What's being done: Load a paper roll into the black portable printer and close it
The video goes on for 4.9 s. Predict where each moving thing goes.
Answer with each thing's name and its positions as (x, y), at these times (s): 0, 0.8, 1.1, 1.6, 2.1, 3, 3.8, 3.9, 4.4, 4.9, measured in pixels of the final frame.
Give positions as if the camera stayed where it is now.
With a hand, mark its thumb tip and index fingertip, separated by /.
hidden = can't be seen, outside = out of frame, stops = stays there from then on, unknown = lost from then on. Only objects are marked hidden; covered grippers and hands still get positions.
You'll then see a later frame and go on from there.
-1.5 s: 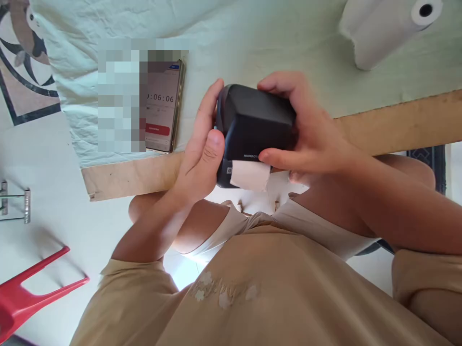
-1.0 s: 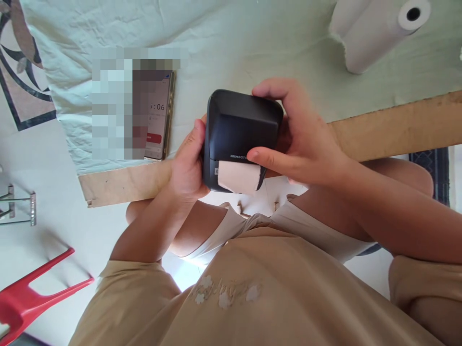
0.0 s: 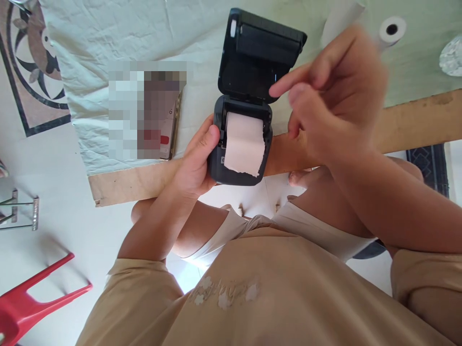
black portable printer: (244, 127) (243, 127) (244, 126) (245, 125) (249, 123) (250, 126) (247, 129) (244, 128) (244, 137) (239, 134)
thin paper roll with wide black core: (244, 137) (305, 94) (328, 78) (286, 103) (288, 96) (284, 101) (287, 102) (288, 102) (289, 101) (292, 99)
left hand: (218, 111)/(234, 120) (213, 121)/(230, 121) (212, 119)/(231, 120) (214, 118)/(235, 118) (223, 112)/(246, 115) (218, 106)/(256, 104) (224, 123)/(241, 106) (219, 120)/(241, 105) (216, 129)/(247, 108) (207, 121)/(235, 114)

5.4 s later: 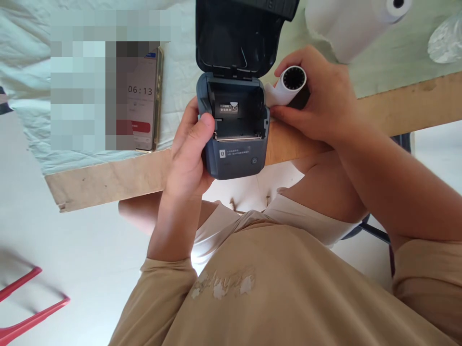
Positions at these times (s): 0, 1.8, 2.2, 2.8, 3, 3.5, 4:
thin paper roll with wide black core: (287, 87) (294, 70) stops
thick paper roll with narrow core: (370, 26) (374, 12) (363, 23) (372, 14) (368, 18) (401, 15) (246, 86)
left hand: (185, 96)/(223, 95) (203, 91)/(218, 93) (209, 96)/(220, 93) (208, 88)/(224, 94) (207, 90)/(220, 93) (213, 89)/(223, 95) (207, 92)/(217, 97)
right hand: (271, 111)/(271, 75) (337, 59)/outside (368, 22)/outside (376, 1)/outside (358, 26)/outside (374, 11)/outside (248, 111)/(235, 82)

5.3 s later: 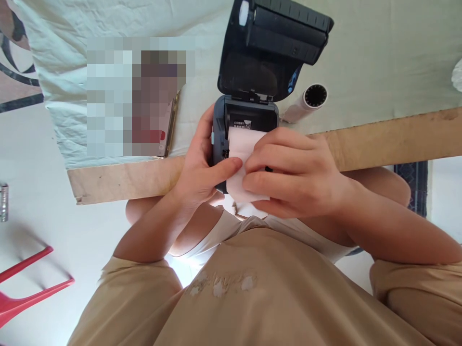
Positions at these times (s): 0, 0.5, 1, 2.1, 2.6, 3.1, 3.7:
black portable printer: (249, 120) (248, 130) (234, 143) (243, 142) (240, 138) (253, 124) (253, 127)
thick paper roll with narrow core: (245, 154) (247, 156) (232, 184) (239, 178) (234, 165) (247, 151) (438, 21)
left hand: (238, 155)/(231, 108) (234, 162)/(221, 106) (214, 140)/(232, 118) unknown
right hand: (251, 192)/(255, 177) (257, 162)/(257, 129) (244, 162)/(240, 102) (253, 148)/(247, 109) (258, 136)/(269, 111) (262, 134)/(255, 130) (426, 9)/(371, 18)

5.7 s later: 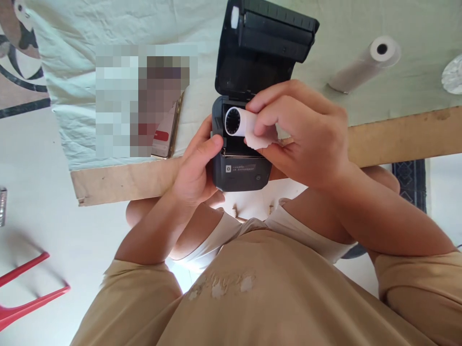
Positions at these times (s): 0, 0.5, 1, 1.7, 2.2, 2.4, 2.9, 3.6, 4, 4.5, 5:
black portable printer: (245, 117) (245, 118) (246, 120) (242, 142) (242, 137) (243, 139) (249, 136) (257, 127) (242, 118) stops
thin paper roll with wide black core: (248, 123) (244, 139) (246, 148) (243, 182) (249, 169) (249, 172) (252, 162) (255, 150) (344, 71) (294, 93) (288, 98)
thick paper roll with narrow core: (365, 65) (365, 65) (365, 65) (365, 65) (365, 65) (365, 65) (365, 65) (365, 65) (365, 65) (365, 65) (366, 56)
left hand: (222, 122)/(236, 126) (215, 125)/(227, 108) (246, 156)/(219, 99) (224, 139)/(230, 121) (199, 115)/(239, 123) (192, 114)/(232, 123) unknown
right hand: (267, 128)/(262, 129) (268, 143)/(261, 144) (301, 100)/(283, 50) (243, 165)/(236, 104) (249, 145)/(241, 92) (248, 153)/(240, 96) (268, 136)/(269, 87) (263, 147)/(248, 125) (335, 75)/(307, 53) (277, 114)/(285, 83) (339, 66)/(360, 22)

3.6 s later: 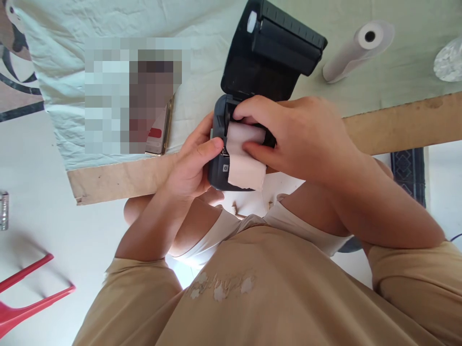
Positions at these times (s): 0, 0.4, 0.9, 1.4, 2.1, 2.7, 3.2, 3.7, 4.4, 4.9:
black portable printer: (245, 120) (230, 111) (231, 112) (232, 112) (234, 110) (233, 111) (233, 112) (233, 109) (231, 113) (232, 115)
thin paper roll with wide black core: (245, 144) (316, 56) (282, 85) (274, 90) stops
thick paper roll with narrow core: (354, 52) (354, 52) (354, 52) (354, 46) (342, 40) (362, 19) (346, 17) (245, 113) (229, 137) (232, 145)
left hand: (216, 121)/(235, 116) (203, 114)/(221, 118) (204, 122)/(222, 114) (206, 115)/(223, 118) (203, 119)/(221, 112) (202, 119)/(225, 118) (204, 118)/(223, 121) (203, 113)/(220, 113) (187, 119)/(214, 122) (222, 158)/(207, 96)
right hand: (254, 141)/(239, 119) (312, 62)/(289, 43) (268, 108)/(274, 76) (328, 57)/(348, 11) (328, 65)/outside outside (364, 6)/(335, 8) (247, 129)/(232, 105) (245, 157)/(245, 153) unknown

